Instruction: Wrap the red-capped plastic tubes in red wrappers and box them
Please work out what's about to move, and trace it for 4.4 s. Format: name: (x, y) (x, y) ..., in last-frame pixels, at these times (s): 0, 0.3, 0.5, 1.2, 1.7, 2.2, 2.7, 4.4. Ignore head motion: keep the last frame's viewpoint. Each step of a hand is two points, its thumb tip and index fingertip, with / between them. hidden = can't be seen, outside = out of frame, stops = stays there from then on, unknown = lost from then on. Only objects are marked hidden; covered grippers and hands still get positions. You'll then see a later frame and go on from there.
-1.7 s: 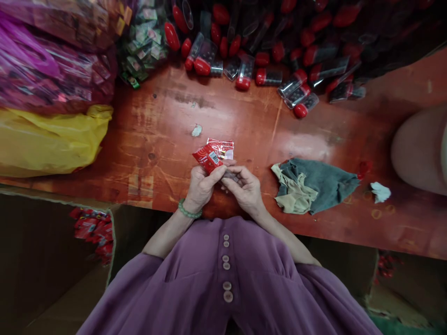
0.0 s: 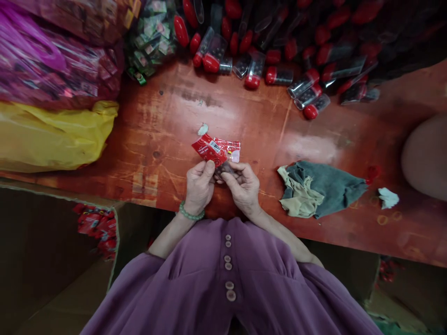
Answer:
clear tube with red cap: (223, 167) (216, 172) (220, 172) (219, 170) (218, 170) (220, 167) (222, 162) (226, 158)
red printed wrapper sleeve: (209, 150) (197, 160) (200, 160) (204, 160) (204, 165) (208, 158) (214, 153) (219, 147)
left hand: (213, 161)/(220, 166) (212, 158)/(218, 156) (220, 163)/(227, 164) (214, 163)/(224, 160) (226, 170)/(231, 165) (201, 159)/(225, 154) (226, 163)/(237, 151) unknown
right hand: (223, 174)/(225, 167) (218, 179)/(220, 169) (218, 179)/(223, 172) (221, 178)/(224, 169) (226, 174)/(229, 168) (227, 169)/(227, 166) (228, 169)/(232, 165) (234, 167)/(236, 156)

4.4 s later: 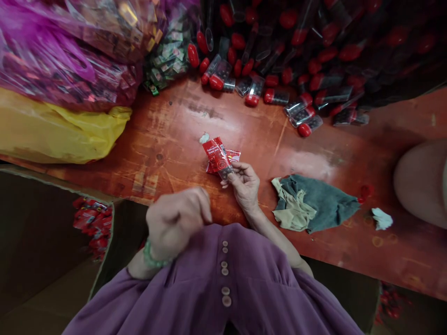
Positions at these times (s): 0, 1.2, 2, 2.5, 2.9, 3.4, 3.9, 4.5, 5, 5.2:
clear tube with red cap: (223, 166) (213, 170) (211, 175) hidden hidden hidden hidden hidden hidden hidden
red printed wrapper sleeve: (217, 154) (208, 165) (210, 174) hidden hidden hidden hidden hidden hidden hidden
clear tube with red cap: hidden hidden hidden hidden hidden hidden hidden (288, 138) (279, 142) (282, 150)
clear tube with red cap: hidden hidden hidden hidden hidden hidden hidden (270, 148) (260, 152) (260, 152)
grey-green and beige rag: (312, 203) (312, 203) (312, 203) (312, 203) (315, 206) (328, 210) (320, 206) stops
right hand: (229, 174)/(232, 165) (215, 180)/(219, 170) (216, 189)/(226, 185) (207, 195)/(214, 190) (290, 194)/(295, 181) (292, 194)/(296, 206) (382, 109)/(367, 113) (289, 138)/(295, 128) (276, 145)/(276, 139) (280, 151)/(273, 147)

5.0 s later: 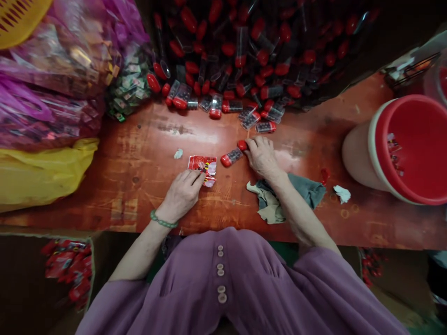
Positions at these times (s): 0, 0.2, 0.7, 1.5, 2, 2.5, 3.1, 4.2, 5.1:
clear tube with red cap: (247, 146) (248, 153) (235, 186) (224, 198) (223, 200) (225, 198) (223, 196) stops
red printed wrapper sleeve: (205, 177) (207, 175) (209, 187) (211, 199) (212, 200) (207, 199) (204, 198) (205, 197) (209, 199)
left hand: (197, 182)/(205, 175) (200, 181)/(205, 177) (203, 188)/(206, 188) (211, 199)/(211, 199) (216, 203)/(219, 201) (218, 201)/(220, 201) (215, 199)/(217, 198) (214, 197)/(216, 195) (215, 198)/(215, 206)
right hand: (244, 149)/(244, 143) (246, 155)/(240, 151) (234, 190)/(225, 184) (221, 205)/(216, 196) (221, 207)/(210, 199) (219, 207)/(211, 199) (216, 205)/(214, 197) (216, 201)/(212, 188) (216, 199)/(209, 194)

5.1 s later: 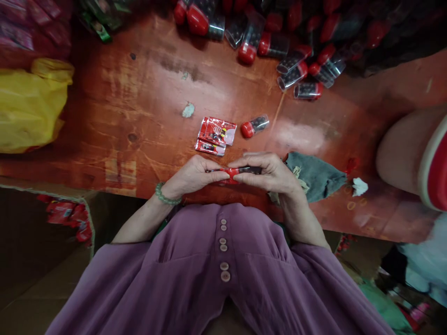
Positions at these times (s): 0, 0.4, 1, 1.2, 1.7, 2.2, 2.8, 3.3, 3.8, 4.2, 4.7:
clear tube with red cap: (243, 170) (242, 169) (236, 169) (235, 169) (235, 167) (231, 169) (231, 169) (226, 169) (230, 166) (226, 169) (230, 165)
red printed wrapper sleeve: (223, 174) (224, 174) (219, 167) (216, 163) (214, 160) (208, 159) (208, 157) (204, 160) (204, 158) (203, 158) (208, 157)
left hand: (232, 175)/(229, 183) (234, 167)/(229, 182) (223, 168)/(227, 170) (228, 167)/(226, 167) (228, 167)/(225, 167) (221, 164)/(222, 165) (223, 160)/(223, 159) (219, 156)/(219, 152) (212, 151)/(215, 149) (216, 158)/(215, 152) (219, 153)/(221, 153)
right hand: (234, 177)/(226, 169) (236, 176)/(228, 166) (233, 163)/(228, 160) (231, 162)/(225, 157) (228, 167)/(225, 154) (225, 173)/(224, 156) (221, 173)/(226, 155) (215, 173)/(222, 154) (220, 171)/(221, 155) (219, 173)/(213, 156) (225, 168)/(218, 154)

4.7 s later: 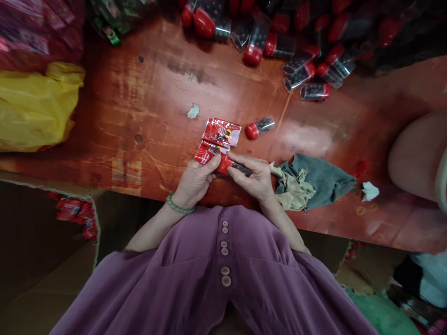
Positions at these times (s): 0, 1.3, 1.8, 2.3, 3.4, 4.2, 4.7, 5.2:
clear tube with red cap: (234, 167) (236, 167) (234, 175) (229, 172) (218, 176) hidden hidden hidden
red printed wrapper sleeve: (212, 158) (220, 155) (216, 160) (217, 156) (217, 174) hidden hidden hidden
grey-green and beige rag: (312, 182) (312, 182) (312, 182) (312, 182) (312, 182) (315, 185) (323, 190) (323, 189)
left hand: (223, 155)/(226, 154) (230, 168)/(231, 164) (228, 170)/(227, 165) (235, 168)/(235, 164) (230, 190)/(231, 185) unknown
right hand: (229, 169)/(222, 155) (234, 168)/(233, 161) (233, 181)/(231, 162) (227, 179)/(228, 167) (223, 192)/(223, 185) (291, 185)/(293, 175) (294, 182)/(294, 189) (323, 125)/(318, 127)

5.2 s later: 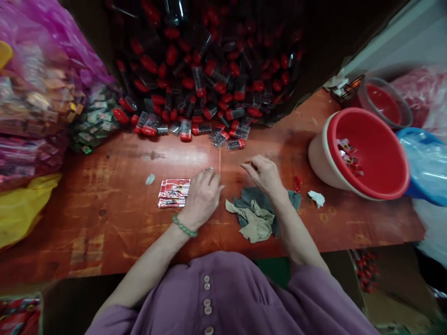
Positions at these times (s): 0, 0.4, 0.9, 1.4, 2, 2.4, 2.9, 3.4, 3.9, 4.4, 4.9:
clear tube with red cap: (205, 177) (204, 177) (206, 179) (215, 187) (209, 198) (200, 206) (194, 215) (189, 220) (190, 219) (189, 216) (187, 217)
red printed wrapper sleeve: hidden hidden (182, 196) (180, 196) (176, 196) (174, 209) (180, 216) (177, 222) (170, 217) (168, 214) (163, 209)
left hand: (221, 185)/(221, 176) (177, 206)/(182, 192) (174, 204)/(180, 203) (178, 200)/(180, 199) (173, 197)/(173, 200) (176, 212)/(174, 210) (179, 220)/(180, 219) (181, 223)/(182, 222) (167, 225)/(176, 225) (180, 217)/(183, 216) (178, 215)/(178, 215)
right hand: (243, 164)/(243, 165) (207, 184)/(204, 172) (205, 183)/(206, 181) (217, 187)/(211, 186) (208, 201)/(205, 196) (196, 214)/(192, 204) (194, 221)/(187, 209) (189, 226)/(178, 215) (187, 224)/(182, 213) (183, 221)/(180, 208) (185, 223)/(179, 208)

